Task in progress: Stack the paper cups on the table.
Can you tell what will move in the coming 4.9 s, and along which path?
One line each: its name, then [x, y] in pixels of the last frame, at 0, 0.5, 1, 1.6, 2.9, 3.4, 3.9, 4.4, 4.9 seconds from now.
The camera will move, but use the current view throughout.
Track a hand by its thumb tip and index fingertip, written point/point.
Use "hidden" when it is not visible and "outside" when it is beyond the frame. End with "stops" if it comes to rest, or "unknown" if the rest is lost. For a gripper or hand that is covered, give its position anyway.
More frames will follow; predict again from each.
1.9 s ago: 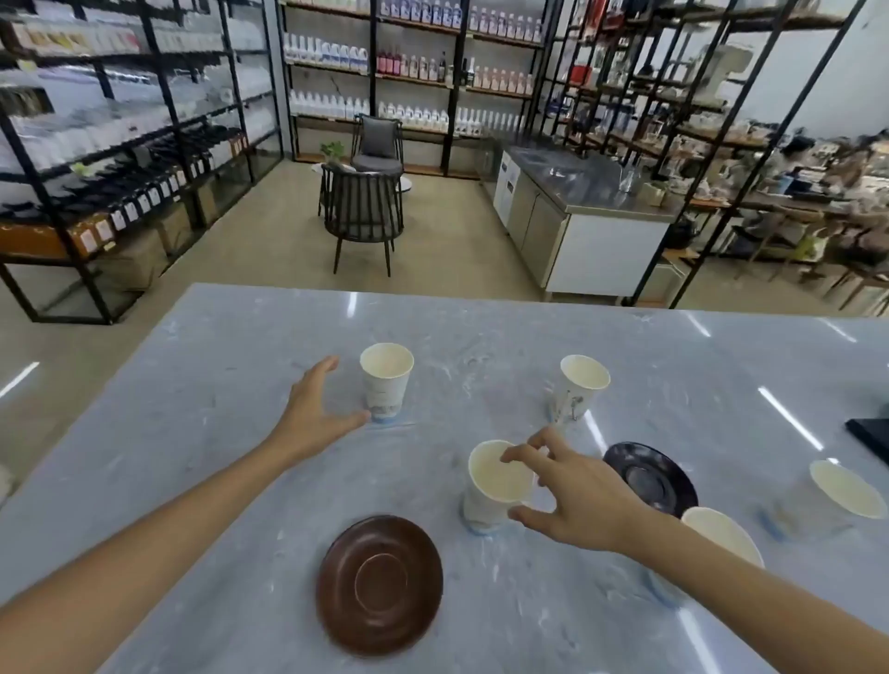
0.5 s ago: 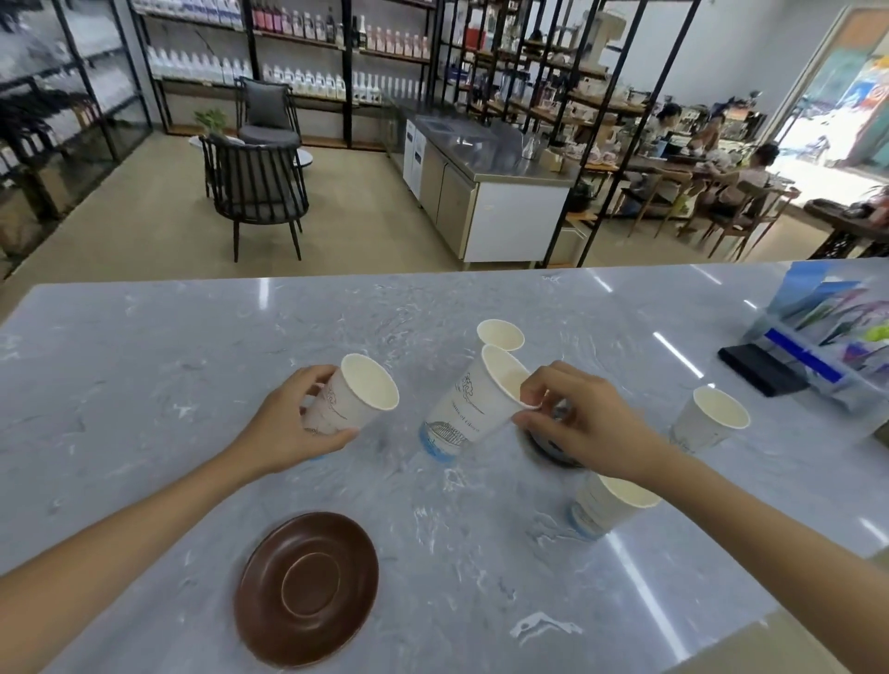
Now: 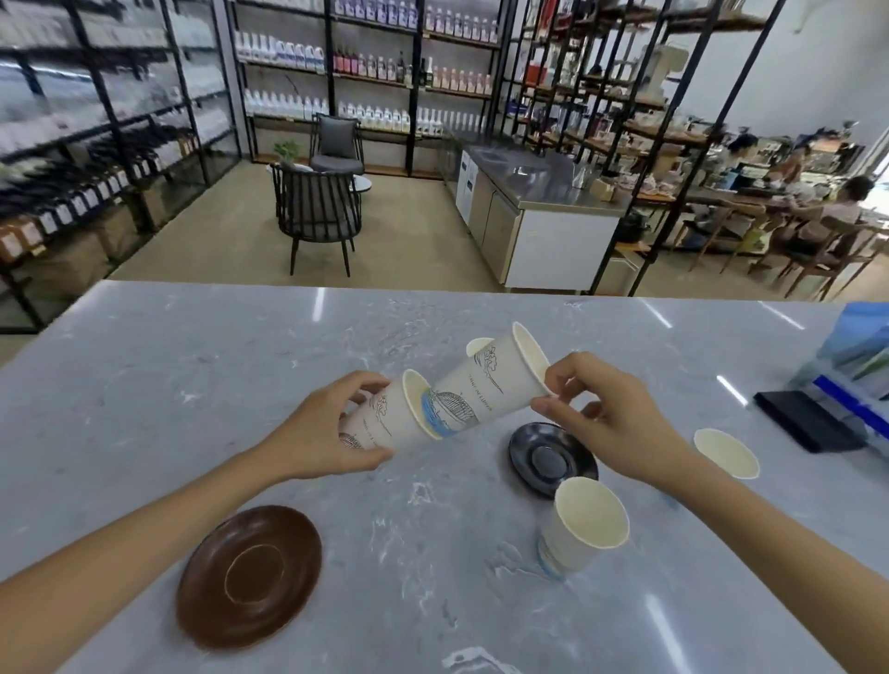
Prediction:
white paper cup with blue base: [389, 417] [483, 432] [494, 458] [468, 505] [498, 429] [468, 437] [455, 431] [443, 442] [453, 426]
white paper cup with blue base: [486, 382] [516, 416] [509, 439] [476, 473] [511, 387] [478, 405] [462, 398] [449, 409] [462, 395]
white paper cup with blue base: [581, 525] [581, 525] [581, 525] [570, 509] [513, 368] [472, 396] [454, 393] [443, 404] [455, 389]
white paper cup with black plant drawing: [479, 349] [479, 349] [479, 349] [479, 349] [479, 349] [479, 349] [479, 349] [490, 374] [510, 338]
left hand: [390, 458]/[393, 384] [491, 465]/[483, 401] [500, 492]/[484, 430] [481, 531]/[445, 475] [510, 446]/[474, 392] [478, 452]/[451, 403] [462, 444]/[432, 408] [445, 457]/[425, 421] [462, 444]/[429, 402]
right hand: [537, 400]/[551, 392] [574, 430]/[576, 421] [566, 475]/[562, 460] [605, 506]/[601, 495] [583, 377]/[572, 365] [526, 410]/[514, 402] [515, 360]/[505, 349] [515, 362]/[510, 361] [560, 330]/[566, 327]

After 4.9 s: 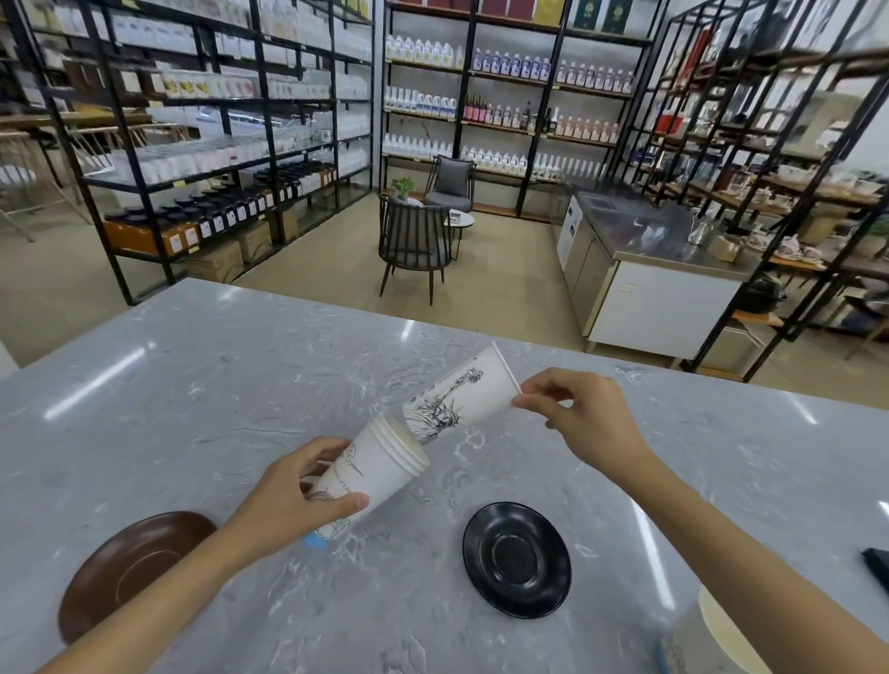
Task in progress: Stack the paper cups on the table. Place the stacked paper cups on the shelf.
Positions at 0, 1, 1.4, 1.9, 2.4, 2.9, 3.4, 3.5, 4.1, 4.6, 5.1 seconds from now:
white paper cup with blue base: [360, 482] [416, 497] [439, 518] [515, 593] [515, 629] [480, 609] [469, 587] [460, 585] [299, 581] outside outside
white paper cup with blue base: [393, 449] [454, 462] [480, 486] [557, 563] [558, 599] [524, 582] [512, 561] [505, 558] [339, 531] outside outside
white paper cup with blue base: [401, 441] [462, 452] [489, 479] [567, 556] [568, 594] [534, 579] [522, 556] [515, 553] [345, 521] outside outside
white paper cup with black plant drawing: [463, 396] [472, 441] [497, 468] [575, 549] [576, 587] [542, 573] [531, 550] [523, 545] [353, 508] [2, 555] outside
white paper cup with blue base: [711, 641] [711, 641] [711, 641] [711, 641] [738, 662] [669, 584] [564, 566] [544, 556] [337, 510] outside outside
left hand: [364, 506]/[357, 448] [428, 538]/[415, 457] [451, 555]/[442, 481] [523, 638]/[515, 545] outside/[517, 581] [487, 659]/[484, 568] [476, 640]/[470, 543] [471, 637]/[463, 542] [315, 626]/[297, 535] outside outside
right hand: [517, 400]/[521, 397] [513, 476]/[512, 465] [522, 526]/[531, 501] [724, 668]/[733, 642] outside [715, 610]/[722, 595] [583, 604]/[580, 575] [549, 614]/[552, 566] [370, 574]/[376, 511] [45, 610]/[29, 545] outside

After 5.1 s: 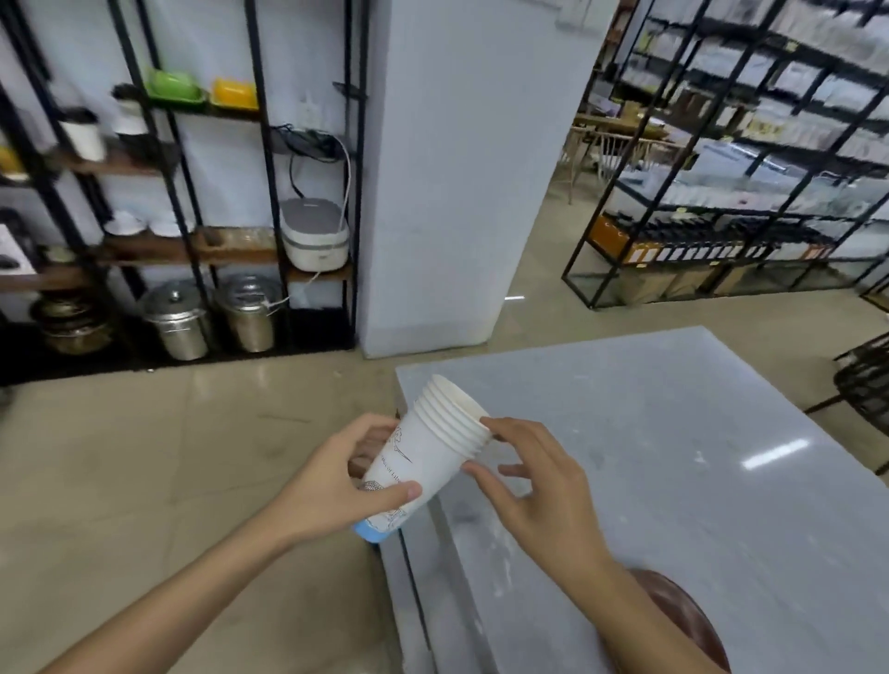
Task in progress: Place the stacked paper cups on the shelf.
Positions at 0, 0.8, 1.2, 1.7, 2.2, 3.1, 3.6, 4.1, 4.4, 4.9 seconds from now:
white paper cup with blue base: [410, 468] [275, 326] [289, 219] [297, 146] [279, 30] outside outside stops
white paper cup with blue base: [442, 425] [285, 277] [297, 179] [302, 108] outside outside outside outside outside outside
white paper cup with blue base: [447, 417] [286, 268] [299, 172] [302, 101] outside outside outside outside outside outside
white paper cup with black plant drawing: [453, 409] [288, 261] [301, 165] [303, 95] outside outside outside outside outside outside
white paper cup with blue base: [458, 400] [292, 256] [304, 163] [305, 93] outside outside outside outside outside outside
left hand: [418, 492]/[409, 431] [281, 332]/[267, 299] [297, 222]/[284, 201] [301, 146]/[289, 130] [282, 30]/[273, 14] outside outside outside outside outside
right hand: [473, 468]/[486, 424] [321, 302]/[317, 267] [325, 201]/[324, 174] [328, 130]/[328, 103] [303, 13]/outside outside outside outside outside outside

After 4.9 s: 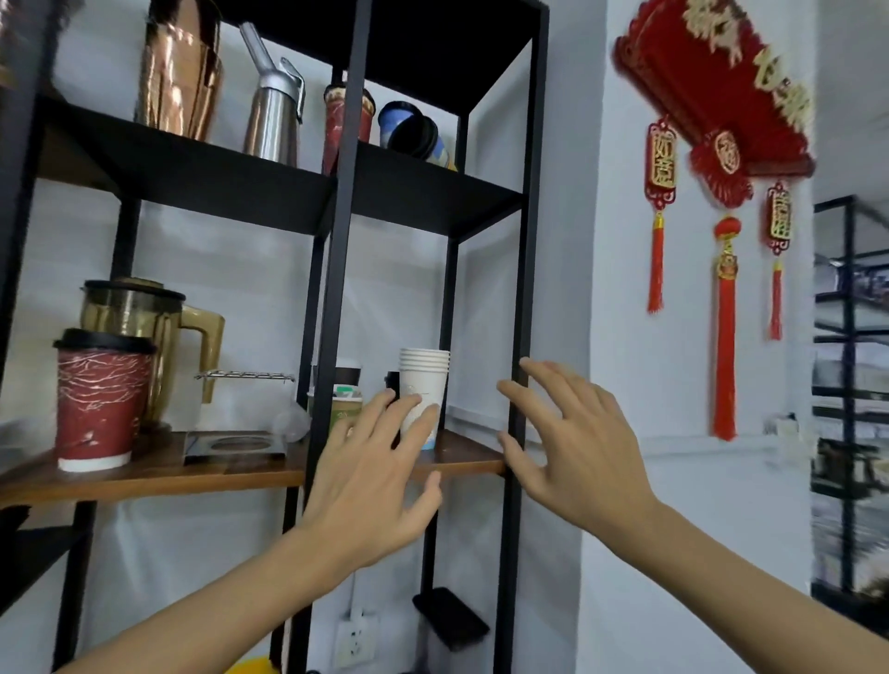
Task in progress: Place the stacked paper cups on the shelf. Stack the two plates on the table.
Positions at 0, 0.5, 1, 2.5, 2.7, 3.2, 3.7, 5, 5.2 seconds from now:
left hand: [434, 480]/[428, 418] [486, 663]/[483, 549] outside unknown
right hand: [508, 438]/[511, 392] [593, 613]/[599, 538] outside unknown

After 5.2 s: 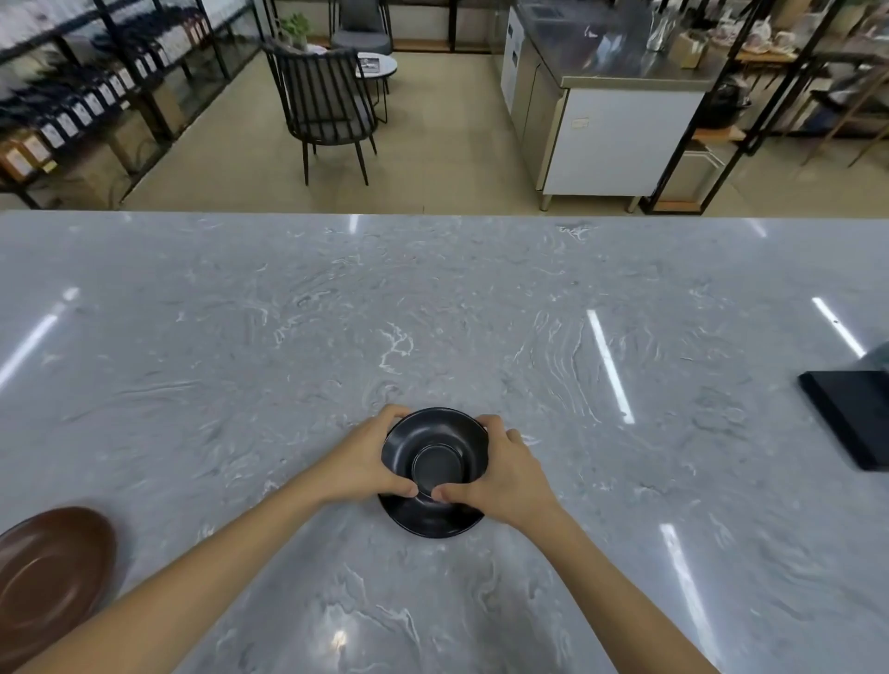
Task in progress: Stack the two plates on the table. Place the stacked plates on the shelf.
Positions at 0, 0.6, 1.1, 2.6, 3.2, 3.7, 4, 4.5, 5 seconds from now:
black saucer plate: [436, 471] [328, 512] [172, 552] [18, 589] [21, 593] [16, 594] [11, 599] outside outside
left hand: [417, 495]/[418, 415] [311, 537]/[302, 454] [152, 580]/[148, 488] [3, 618]/outside outside/[6, 522] outside/[6, 529] outside/[5, 531] outside outside
right hand: [431, 496]/[469, 427] [322, 543]/[363, 447] [162, 586]/[215, 476] [2, 628]/[69, 515] outside/[66, 524] outside/[67, 519] outside/[61, 527] outside outside

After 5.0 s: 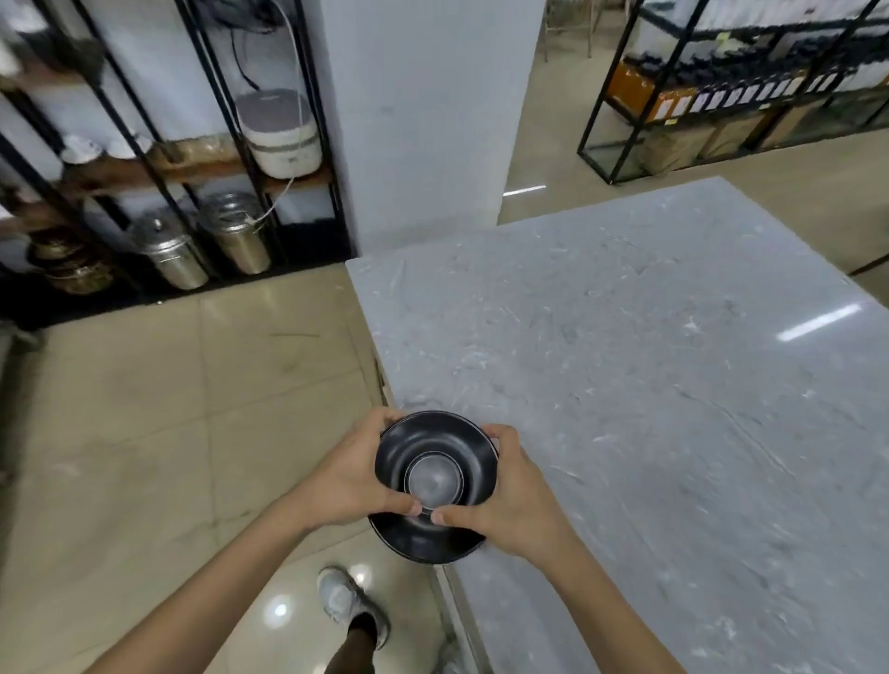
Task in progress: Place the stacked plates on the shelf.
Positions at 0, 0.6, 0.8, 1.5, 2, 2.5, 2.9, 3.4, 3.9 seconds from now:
black saucer plate: [433, 484] [239, 377] [188, 351] [113, 236] [75, 196] [23, 157] [50, 155] [98, 173] [106, 172]
left hand: [419, 513]/[412, 424] [227, 400]/[214, 336] [182, 375]/[159, 316] [108, 252]/[78, 222] [76, 211]/[44, 191] [19, 165]/outside [48, 165]/[33, 148] [96, 181]/[74, 166] [105, 179]/[81, 168]
right hand: [433, 524]/[473, 435] [232, 403]/[271, 329] [184, 375]/[217, 302] [113, 243]/[130, 204] [70, 192]/[85, 171] [17, 162]/[37, 139] [46, 161]/[61, 140] [98, 180]/[108, 157] [110, 178]/[120, 157]

